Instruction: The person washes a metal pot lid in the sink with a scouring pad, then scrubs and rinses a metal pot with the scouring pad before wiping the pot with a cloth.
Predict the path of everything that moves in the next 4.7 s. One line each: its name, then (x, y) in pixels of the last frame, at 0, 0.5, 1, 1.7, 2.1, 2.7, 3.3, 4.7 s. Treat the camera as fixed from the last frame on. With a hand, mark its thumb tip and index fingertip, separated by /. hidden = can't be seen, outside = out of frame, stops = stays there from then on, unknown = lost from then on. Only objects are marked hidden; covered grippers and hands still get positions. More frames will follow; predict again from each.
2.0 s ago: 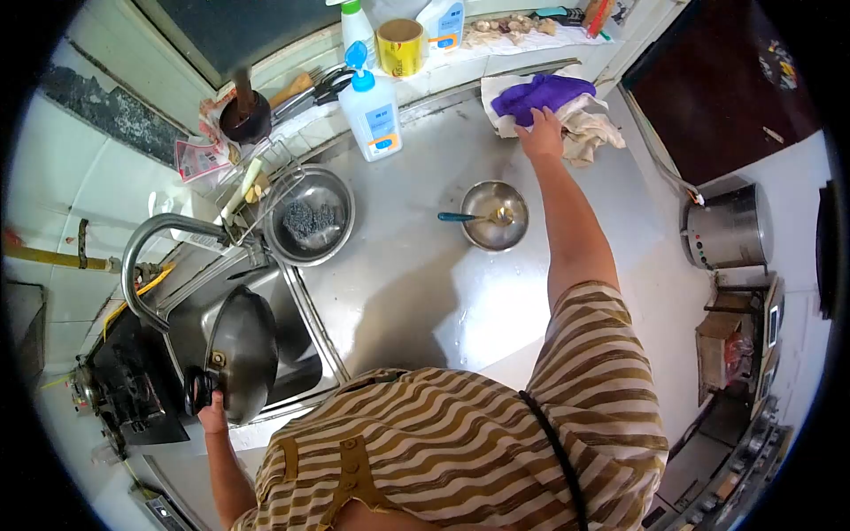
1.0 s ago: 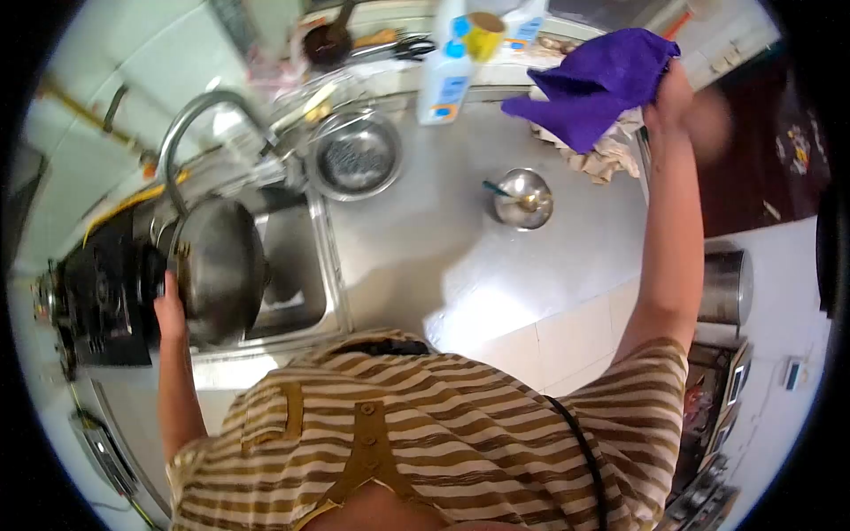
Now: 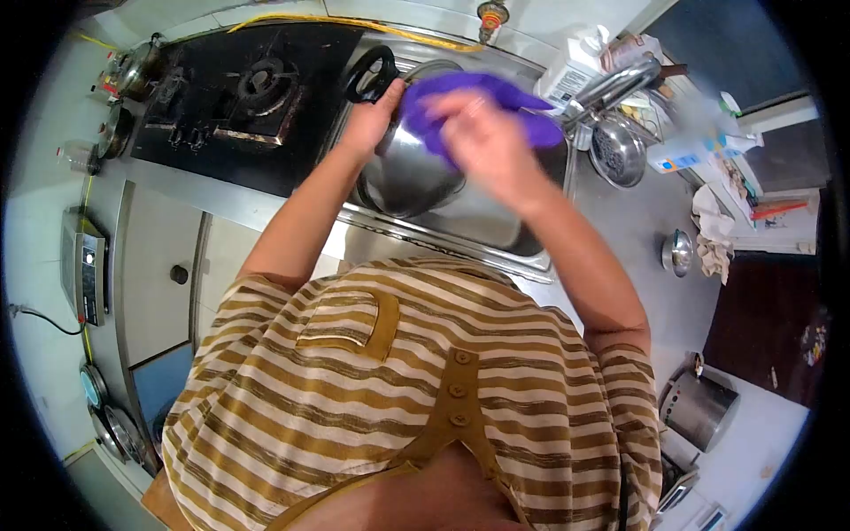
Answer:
steel wok with black handles: (409, 153) (417, 130) (432, 136) (442, 127) (449, 124) (456, 127) (559, 255) (508, 252)
purple cloth: (471, 106) (442, 135) (456, 117) (484, 155) (445, 118) (440, 179) (568, 177) (534, 302)
left hand: (402, 83)/(394, 90) (385, 87)/(383, 105) (399, 97)/(388, 106) (392, 77)/(399, 86) (357, 67)/(390, 71) (326, 119)/(364, 81) (509, 379)/(503, 280) (444, 352)/(482, 331)
right hand: (460, 128)/(449, 113) (441, 126)/(447, 98) (455, 89)/(459, 76) (509, 110)/(485, 112) (496, 117)/(506, 92) (521, 155)/(497, 137) (631, 177)/(605, 164) (510, 339)/(486, 308)

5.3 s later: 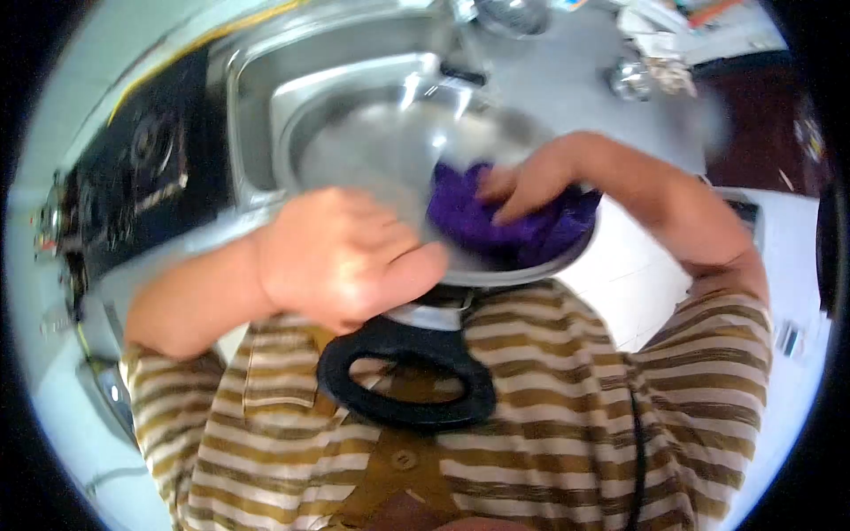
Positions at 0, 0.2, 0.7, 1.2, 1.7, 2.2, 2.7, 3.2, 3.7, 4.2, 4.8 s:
steel wok with black handles: (425, 179) (578, 165) (737, 200) (696, 195) (660, 287) (677, 363) (692, 379) (720, 374) (713, 406) (721, 406) (717, 419)
purple cloth: (505, 222) (503, 218) (621, 103) (624, 17) (624, 17) (624, 17) (624, 17) (624, 17) (624, 17) hidden hidden
left hand: (390, 294)/(420, 257) (444, 282)/(474, 244) (619, 249)/(635, 222) (599, 178)/(617, 184) (622, 273)/(631, 280) (658, 368)/(666, 364) (682, 376)/(688, 372) (710, 370)/(712, 372) (702, 400)/(707, 402) (715, 403)/(717, 403) (713, 415)/(714, 417)
right hand: (504, 214)/(482, 186) (555, 222)/(526, 208) (704, 98)/(686, 99) (661, 192)/(641, 207) (605, 332)/(589, 329) (616, 382)/(610, 373) (628, 398)/(623, 392) (647, 405)/(643, 399) (657, 425)/(654, 419) (673, 425)/(671, 420) (673, 432)/(672, 428)

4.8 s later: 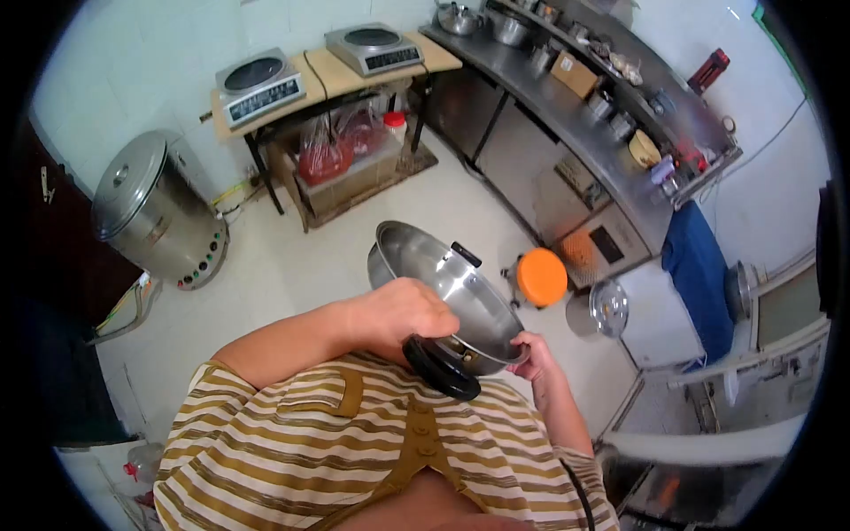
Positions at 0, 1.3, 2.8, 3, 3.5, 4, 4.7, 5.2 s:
steel wok with black handles: (445, 295) (561, 77) (582, 89) (577, 89) (577, 89) hidden hidden hidden
left hand: (431, 349)/(439, 329) (467, 95)/(467, 87) (422, 188)/(416, 194) (409, 187)/(404, 193) outside (648, 30)/(648, 6) (676, 81)/(674, 70) (464, 359)/(466, 370)
right hand: (515, 338)/(502, 337) (581, 133)/(580, 135) (591, 115)/(583, 122) (581, 119)/(577, 132) (475, 128)/(468, 125) (429, 155)/(418, 158) (388, 185)/(381, 193) (324, 247)/(322, 255)

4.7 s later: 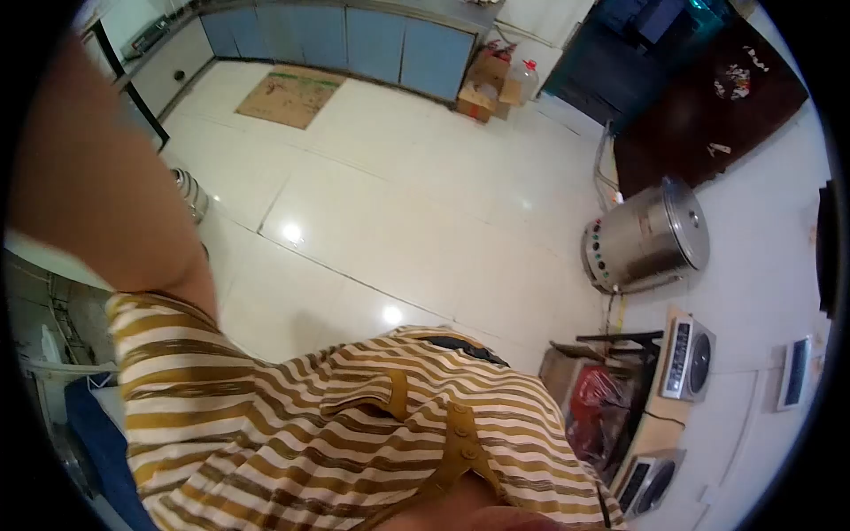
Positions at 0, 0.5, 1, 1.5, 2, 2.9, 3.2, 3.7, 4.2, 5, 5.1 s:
steel wool scouring pad: hidden hidden hidden hidden outside outside outside outside outside (379, 58) (372, 71)
right hand: (512, 376)/(511, 368) (518, 278)/(514, 276) (473, 159)/(469, 160) (448, 117)/(448, 121) (425, 65)/(425, 67) outside outside outside outside (377, 53)/(378, 55) (372, 67)/(373, 68)

